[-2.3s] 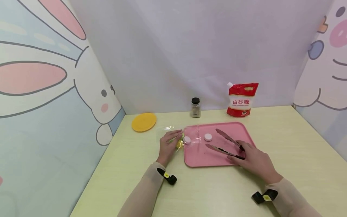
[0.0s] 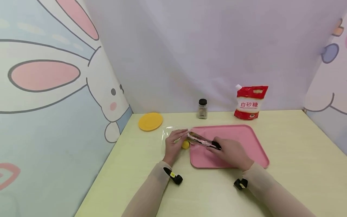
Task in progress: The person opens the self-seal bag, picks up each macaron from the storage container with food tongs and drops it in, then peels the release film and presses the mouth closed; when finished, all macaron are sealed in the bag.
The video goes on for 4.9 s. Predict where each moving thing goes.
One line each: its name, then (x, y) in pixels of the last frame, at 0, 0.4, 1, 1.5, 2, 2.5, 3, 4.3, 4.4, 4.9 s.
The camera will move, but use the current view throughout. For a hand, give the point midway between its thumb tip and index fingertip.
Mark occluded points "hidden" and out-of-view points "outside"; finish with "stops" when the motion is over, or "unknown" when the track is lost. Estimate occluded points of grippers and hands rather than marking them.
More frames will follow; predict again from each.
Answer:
metal tongs with black handle: (207, 142) (205, 140) (264, 137) (282, 141) (285, 142) (287, 143) (287, 143) (288, 148) stops
clear self-seal bag: (184, 140) (184, 140) (187, 139) (187, 139) (190, 139) (190, 139) (191, 139) (188, 130) stops
pale pink macaron: hidden hidden hidden hidden hidden hidden hidden (176, 132) (175, 136) (174, 141)
left hand: (187, 135) (187, 135) (187, 135) (187, 135) (183, 127) (194, 124) (199, 129) (187, 111) (187, 109) (185, 108)
right hand: (214, 152) (209, 149) (268, 146) (287, 147) (288, 145) (289, 145) (288, 145) (272, 141) (256, 140) (206, 129)

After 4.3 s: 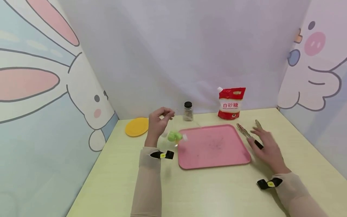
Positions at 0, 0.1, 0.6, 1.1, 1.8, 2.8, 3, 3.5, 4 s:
clear self-seal bag: (176, 132) (177, 133) (177, 132) (193, 130) (202, 137) (199, 143) stops
pale pink macaron: (164, 134) (164, 139) (163, 143) (189, 141) (197, 148) (192, 146) stops
left hand: (173, 113) (174, 112) (172, 110) (170, 120) (184, 126) (190, 128) (191, 130) (193, 137) (193, 136)
right hand: (251, 137) (238, 137) (192, 130) (208, 122) (217, 128) (189, 126) (189, 128) (191, 135) (193, 131)

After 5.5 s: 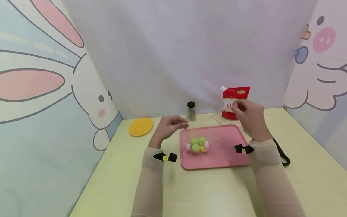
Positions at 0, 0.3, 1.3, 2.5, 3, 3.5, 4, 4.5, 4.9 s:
pale pink macaron: (189, 147) (188, 147) (188, 148) (188, 148) (187, 148) (188, 148) (196, 144) stops
thin release film strip: (218, 114) (230, 113) (239, 127) hidden hidden hidden hidden hidden hidden
right hand: (237, 105) (251, 109) (244, 128) (234, 128) (215, 129) (208, 130) (220, 122) (215, 125) (217, 125)

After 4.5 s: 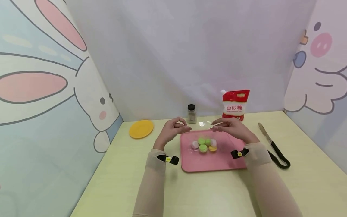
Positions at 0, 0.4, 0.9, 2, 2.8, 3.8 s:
clear self-seal bag: (203, 139) (203, 140) (203, 139) (205, 141) (205, 142) (183, 142)
pale pink macaron: (195, 145) (195, 145) (194, 145) (196, 146) (196, 146) (172, 151)
left hand: (188, 128) (189, 128) (187, 130) (195, 131) (193, 136) (168, 131)
right hand: (215, 127) (217, 127) (220, 125) (217, 127) (220, 133) (202, 133)

